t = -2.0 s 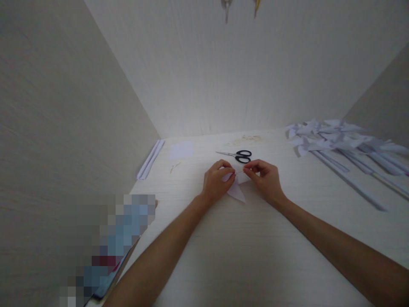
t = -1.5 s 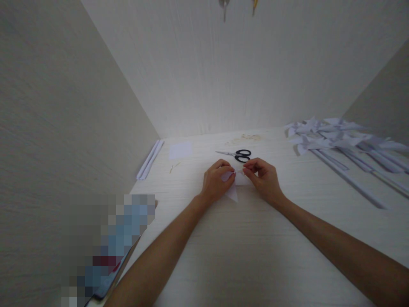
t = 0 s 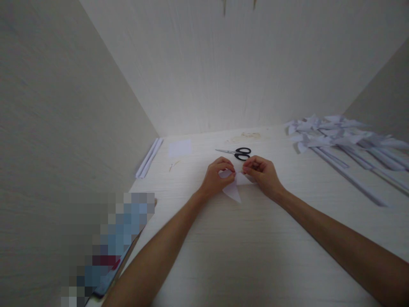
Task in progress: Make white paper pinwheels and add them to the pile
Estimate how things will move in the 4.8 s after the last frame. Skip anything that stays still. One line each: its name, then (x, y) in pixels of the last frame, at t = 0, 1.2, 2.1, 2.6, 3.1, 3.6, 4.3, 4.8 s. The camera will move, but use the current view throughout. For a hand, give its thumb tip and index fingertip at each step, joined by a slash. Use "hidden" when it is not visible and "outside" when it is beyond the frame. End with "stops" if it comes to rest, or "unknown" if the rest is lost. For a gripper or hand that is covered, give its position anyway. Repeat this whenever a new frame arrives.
right hand: (242, 169)/(245, 167) (242, 170)/(244, 167) (240, 169)/(241, 167) (241, 168)/(240, 169) (240, 170)/(239, 173) stops

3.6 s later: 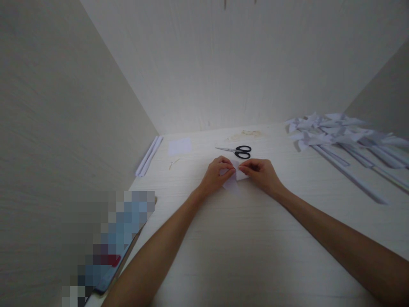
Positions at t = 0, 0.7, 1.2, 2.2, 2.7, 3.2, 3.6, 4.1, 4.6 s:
white paper pinwheel: (233, 175) (233, 173) (232, 173) (232, 173) (230, 172) (230, 173) (231, 171) (232, 166) (232, 167)
left hand: (235, 171)/(236, 172) (236, 170)/(236, 170) (235, 171)/(236, 171) (235, 169)/(236, 170) (221, 157)/(228, 166) (215, 175)/(213, 183) (226, 177)/(225, 173) (224, 172)/(229, 169) (226, 173)/(229, 174)

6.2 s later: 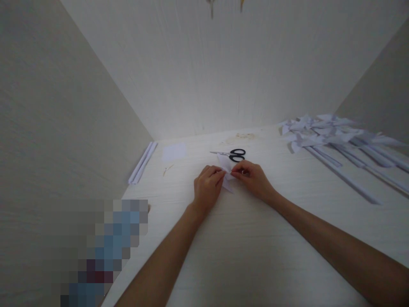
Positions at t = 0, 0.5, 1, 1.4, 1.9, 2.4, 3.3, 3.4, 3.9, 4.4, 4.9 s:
white paper pinwheel: (228, 172) (228, 173) (228, 173) (231, 178) stops
left hand: (224, 175)/(227, 174) (224, 174)/(226, 174) (225, 175)/(226, 176) (229, 175)/(229, 176) (229, 174)/(230, 175) (228, 174)/(230, 173) (228, 176)/(227, 166) stops

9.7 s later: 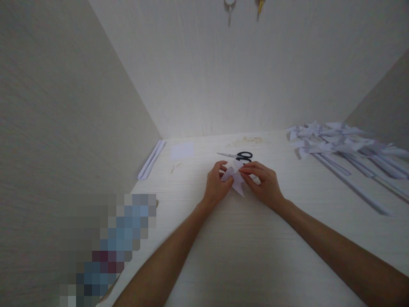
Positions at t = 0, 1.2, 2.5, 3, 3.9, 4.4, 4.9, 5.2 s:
white paper pinwheel: (235, 176) (233, 168) (235, 167) (236, 166) (239, 169) stops
left hand: (231, 177)/(229, 164) (230, 167)/(231, 171) (229, 166)/(235, 163) (231, 167)/(236, 162) stops

